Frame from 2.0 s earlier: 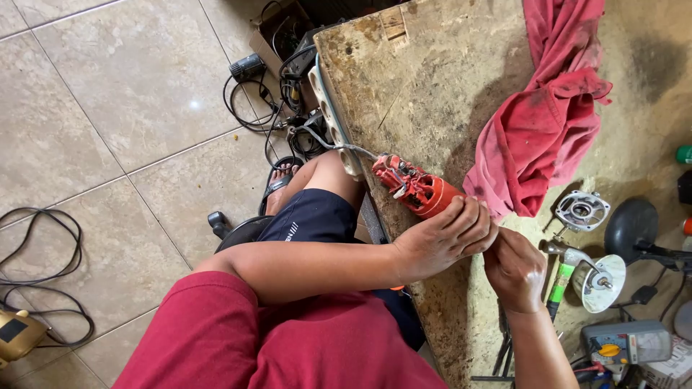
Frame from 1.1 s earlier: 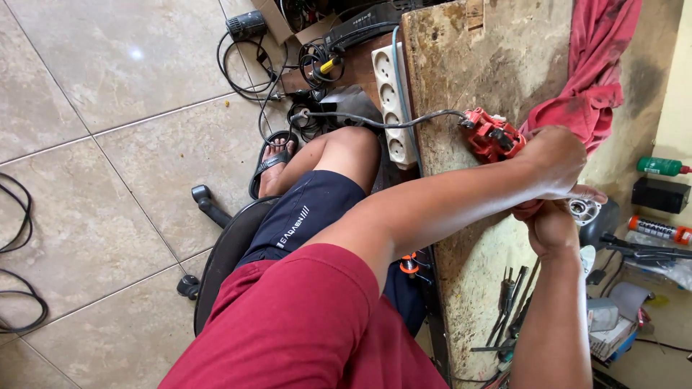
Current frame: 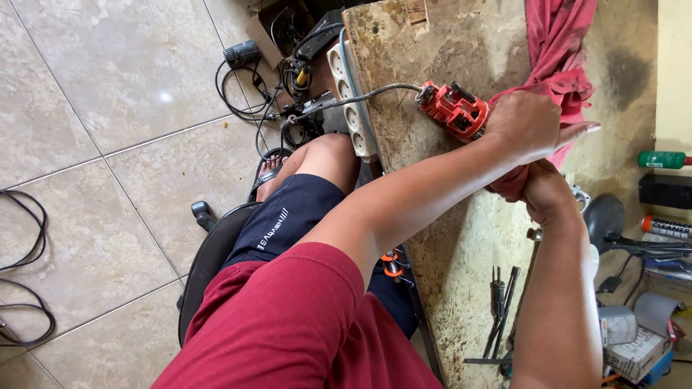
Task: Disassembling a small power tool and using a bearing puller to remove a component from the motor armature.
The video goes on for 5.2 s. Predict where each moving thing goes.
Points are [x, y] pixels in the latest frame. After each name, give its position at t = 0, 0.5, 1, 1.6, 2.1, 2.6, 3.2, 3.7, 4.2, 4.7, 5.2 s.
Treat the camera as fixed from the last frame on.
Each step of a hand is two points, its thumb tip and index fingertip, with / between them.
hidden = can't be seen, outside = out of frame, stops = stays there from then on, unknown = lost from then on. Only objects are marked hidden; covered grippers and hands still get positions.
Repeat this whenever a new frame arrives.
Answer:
red angle grinder motor body with cord: [476, 121] [479, 120] [479, 115] [474, 114] [454, 130] [487, 188] [504, 207] [447, 168] [448, 163] stops
red and pink cloth rag: [555, 86] [560, 92] [561, 91] [562, 90] [563, 116] [559, 126] [584, 151] [563, 145] [559, 140] [567, 139] [560, 136]
left hand: [591, 134]/[538, 136] [596, 121]/[547, 126] [595, 108]/[546, 121] [595, 111]/[540, 121] [460, 190]/[484, 164] [472, 230]/[528, 192] [489, 249]/[542, 202] [450, 215]/[487, 182] [454, 215]/[483, 177] [449, 209]/[477, 171] [451, 206]/[483, 174]
right hand: [513, 165]/[496, 165] [523, 150]/[505, 155] [522, 151]/[509, 139] [520, 152]/[514, 140] [507, 176]/[503, 173] [551, 210]/[547, 208] [512, 225]/[538, 211] [516, 220]/[522, 217] [474, 209]/[487, 196] [480, 209]/[486, 199] [472, 203]/[483, 191]

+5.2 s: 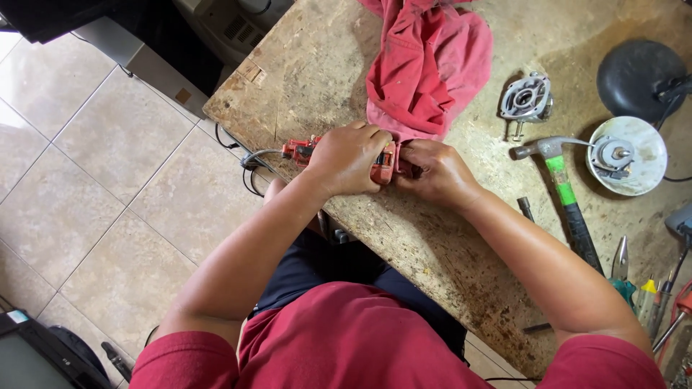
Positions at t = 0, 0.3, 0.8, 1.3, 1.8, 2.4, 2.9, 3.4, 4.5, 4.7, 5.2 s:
red angle grinder motor body with cord: [342, 157] [344, 157] [342, 157] [341, 157] [347, 159] [353, 156] [355, 150] [344, 151] [372, 135] stops
red and pink cloth rag: [422, 67] [421, 65] [421, 64] [420, 63] [408, 46] [417, 50] [408, 43] [405, 50] stops
left hand: [375, 189]/[383, 145] [377, 188]/[383, 144] [375, 189]/[382, 146] [372, 188]/[383, 143] [378, 195]/[386, 138] [387, 183]/[392, 142] [390, 185]/[392, 145] [395, 155]/[389, 123] [411, 133]/[429, 93] stops
right hand: [393, 174]/[394, 158] [395, 175]/[395, 155] [398, 175]/[394, 154] [394, 175]/[395, 159] [396, 176]/[399, 155] [405, 169]/[410, 154] [410, 164]/[412, 151] [411, 159]/[411, 154] [404, 152]/[414, 154] [404, 145]/[416, 155] [411, 141]/[422, 149]

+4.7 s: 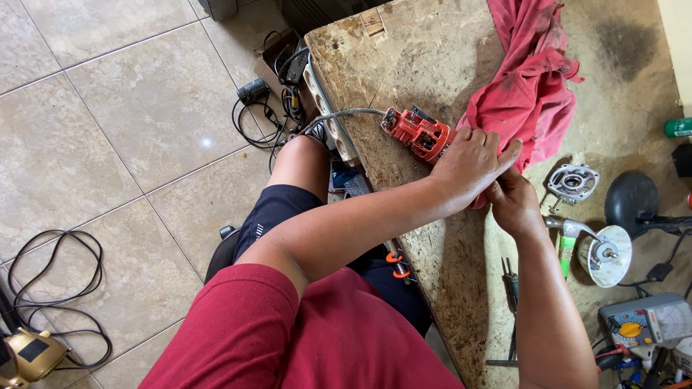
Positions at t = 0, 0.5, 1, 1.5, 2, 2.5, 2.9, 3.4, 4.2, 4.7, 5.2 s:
red angle grinder motor body with cord: [443, 146] [441, 144] [438, 142] [435, 160] [472, 194] [470, 187] [444, 182] [443, 179] [442, 180] [442, 179] [443, 196]
red and pink cloth rag: [524, 95] [522, 93] [526, 92] [541, 110] [541, 122] [538, 122] [540, 124] [543, 132] stops
left hand: [481, 163]/[519, 141] [480, 159]/[516, 138] [476, 169]/[516, 137] [449, 226]/[523, 161] [465, 240]/[513, 129] [465, 238]/[512, 121] [451, 250]/[521, 180] [439, 243]/[520, 191] [332, 131]/[321, 105] [308, 119]/[310, 112] [362, 4]/outside
right hand: [480, 174]/[479, 185] [483, 171]/[483, 181] [482, 170]/[478, 175] [542, 195]/[544, 193] [504, 217]/[507, 208] [504, 219]/[508, 209] [505, 218]/[509, 208] [513, 234]/[547, 222] [444, 222]/[481, 184] [445, 225]/[482, 185] [441, 236]/[483, 209]

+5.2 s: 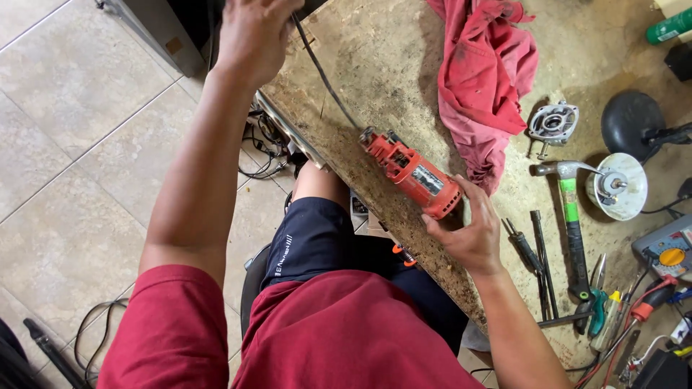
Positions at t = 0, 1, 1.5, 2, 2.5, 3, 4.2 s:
red angle grinder motor body with cord: [416, 178] [450, 220] [454, 219] [455, 216] [451, 216] [453, 215] [452, 189]
left hand: [282, 28]/outside [303, 50]/[299, 42] [306, 54]/[302, 43] [312, 48]/[306, 39] [317, 51]/[310, 42] [423, 208]/[446, 200] [472, 194]/[484, 188]
right hand: [427, 217]/[458, 179] [447, 266]/[495, 244] [456, 259]/[499, 236] [456, 257]/[501, 233] [454, 257]/[497, 237] [452, 255]/[509, 238] [472, 248]/[498, 224]

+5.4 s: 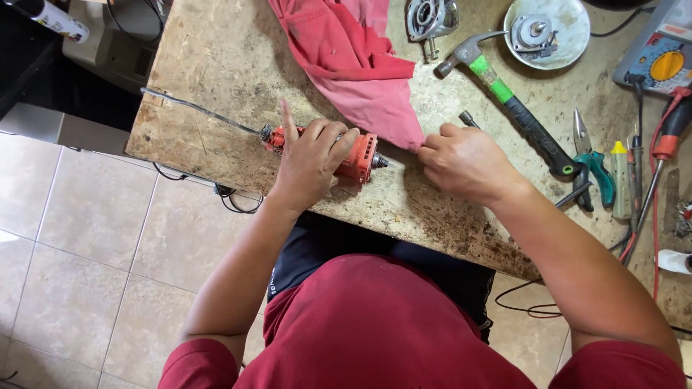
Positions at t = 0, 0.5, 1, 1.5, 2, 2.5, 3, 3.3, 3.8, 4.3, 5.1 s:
red angle grinder motor body with cord: [327, 149] [307, 158] [290, 165] [285, 172] [286, 175] [290, 176] [291, 176] [294, 176] [313, 166] [326, 153] [320, 145]
left hand: [339, 175]/[354, 132] [340, 169]/[312, 127] [318, 174]/[281, 133] [288, 155]/[278, 141] [300, 170]/[278, 144] [293, 161]/[286, 147] [312, 165]/[292, 146] [318, 169]/[296, 146] [342, 182]/[332, 140] [353, 186]/[353, 133] [334, 173]/[350, 126]
right hand: [425, 163]/[434, 161] [440, 181]/[455, 177] [471, 193]/[482, 188] [464, 198]/[473, 193] [463, 199]/[472, 195] [458, 201]/[467, 196] [453, 201]/[464, 196] [453, 202]/[464, 198] [450, 204]/[462, 200] [452, 211]/[465, 208] [435, 190]/[445, 178]

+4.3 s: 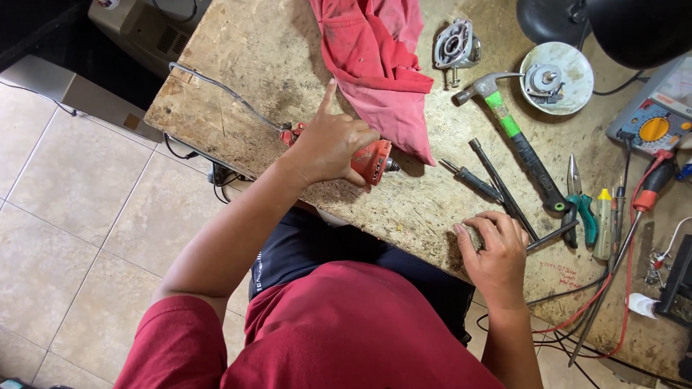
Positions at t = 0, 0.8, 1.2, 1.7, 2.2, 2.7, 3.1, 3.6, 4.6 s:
red angle grinder motor body with cord: [344, 152] [338, 144] [336, 145] [333, 144] [334, 144] [332, 143] [331, 144] [321, 144] [323, 142]
red and pink cloth rag: [373, 63] [373, 63] [373, 63] [373, 63] [373, 63] [373, 63] [372, 34] [381, 63] [380, 56]
left hand: [364, 188]/[372, 138] [347, 173]/[370, 131] [345, 174]/[366, 130] [343, 176]/[368, 129] [341, 177]/[369, 127] [341, 178]/[368, 128] [341, 175]/[366, 130] [338, 169]/[353, 130] [339, 170]/[356, 128]
right hand: [454, 226]/[466, 225] [442, 203]/[453, 194] [431, 209]/[441, 200] [429, 211]/[438, 204] [429, 211]/[437, 205] [435, 165]/[438, 158] [447, 153]/[450, 154] [487, 196]/[483, 197] [404, 177]/[412, 169]

